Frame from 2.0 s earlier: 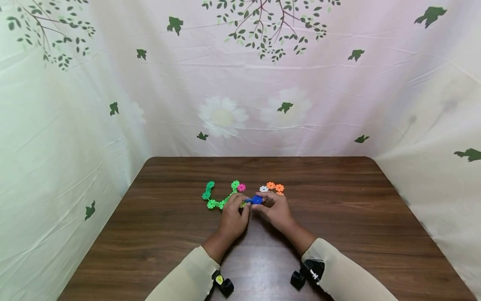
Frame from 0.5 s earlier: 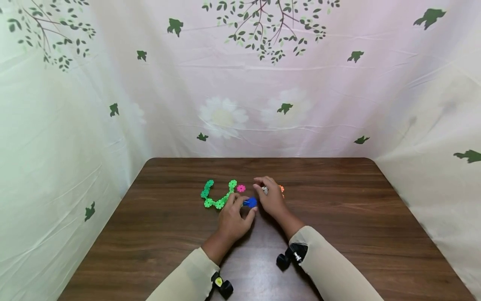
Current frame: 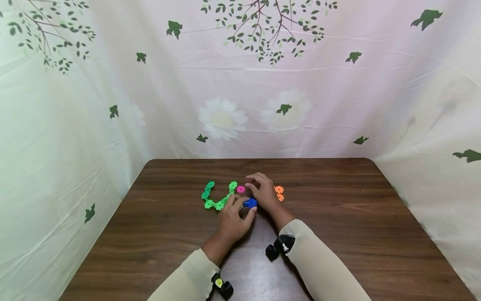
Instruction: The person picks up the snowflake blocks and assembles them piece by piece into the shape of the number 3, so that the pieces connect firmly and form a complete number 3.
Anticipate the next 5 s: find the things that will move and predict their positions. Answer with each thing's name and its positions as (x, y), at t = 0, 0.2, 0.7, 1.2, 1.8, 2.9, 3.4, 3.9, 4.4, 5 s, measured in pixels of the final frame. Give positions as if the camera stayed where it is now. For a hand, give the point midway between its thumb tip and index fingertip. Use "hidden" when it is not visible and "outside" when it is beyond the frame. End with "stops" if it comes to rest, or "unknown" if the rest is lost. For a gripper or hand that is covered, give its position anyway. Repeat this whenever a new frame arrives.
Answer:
pink snowflake block: (240, 190) (240, 190) (240, 190) (244, 191) (247, 192) (260, 194) (259, 196) (257, 198) (255, 200) (256, 201)
right hand: (249, 182) (247, 182) (245, 194) (248, 192) (248, 192) (263, 193) (262, 196) (261, 198) (257, 201) (259, 201)

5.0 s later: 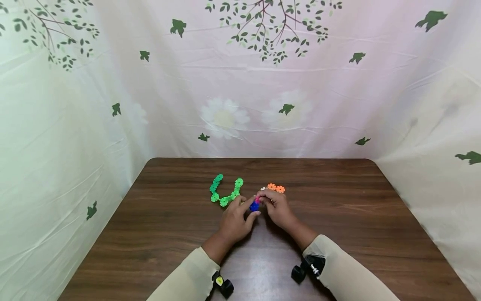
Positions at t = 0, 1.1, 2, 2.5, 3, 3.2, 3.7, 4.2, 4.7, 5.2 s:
right hand: (260, 200) (262, 199) (262, 201) (263, 206) (274, 197) (279, 196) (274, 198) (275, 197) (271, 198) (269, 202)

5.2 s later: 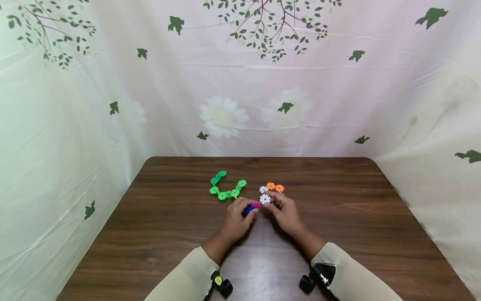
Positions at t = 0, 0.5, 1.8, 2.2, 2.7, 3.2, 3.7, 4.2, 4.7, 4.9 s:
white snowflake block: (265, 199) (263, 201) (259, 203) (259, 204) stops
right hand: (268, 200) (266, 202) (268, 198) (275, 190) (273, 186) (268, 189) (267, 190) (268, 193) stops

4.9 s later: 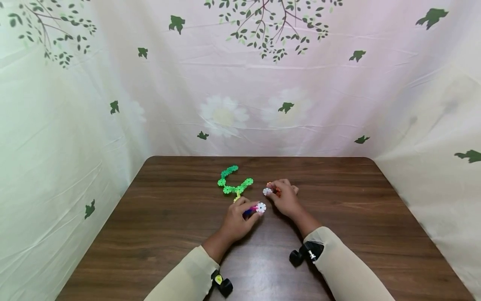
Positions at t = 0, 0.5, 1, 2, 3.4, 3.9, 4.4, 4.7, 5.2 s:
white snowflake block: (268, 191) (268, 197) (269, 197) (265, 202) (261, 204) stops
right hand: (270, 193) (273, 198) (273, 198) (269, 204) (270, 201) (283, 194) (284, 197) stops

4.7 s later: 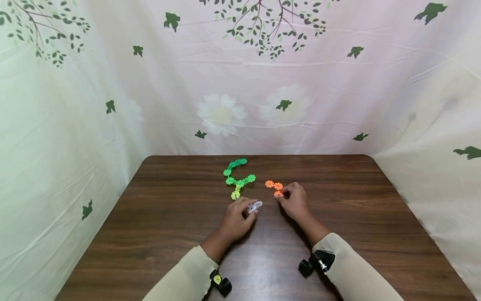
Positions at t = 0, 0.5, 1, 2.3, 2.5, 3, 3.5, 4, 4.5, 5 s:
orange snowflake block: (278, 194) (276, 194) (268, 195) (264, 198) (264, 200) (263, 202) (262, 202) (260, 203) stops
right hand: (283, 196) (280, 196) (271, 196) (267, 201) (267, 202) (265, 203) (265, 204) (275, 192) (282, 187) (282, 187)

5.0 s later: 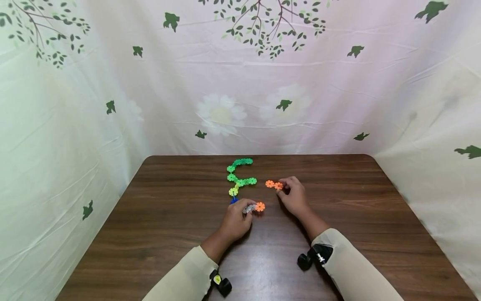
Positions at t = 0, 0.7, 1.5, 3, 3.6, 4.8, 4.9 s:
orange snowflake block: (278, 186) (278, 189) (281, 191) (265, 201) stops
right hand: (282, 187) (281, 192) (282, 191) (270, 204) (268, 205) (267, 203) (266, 202)

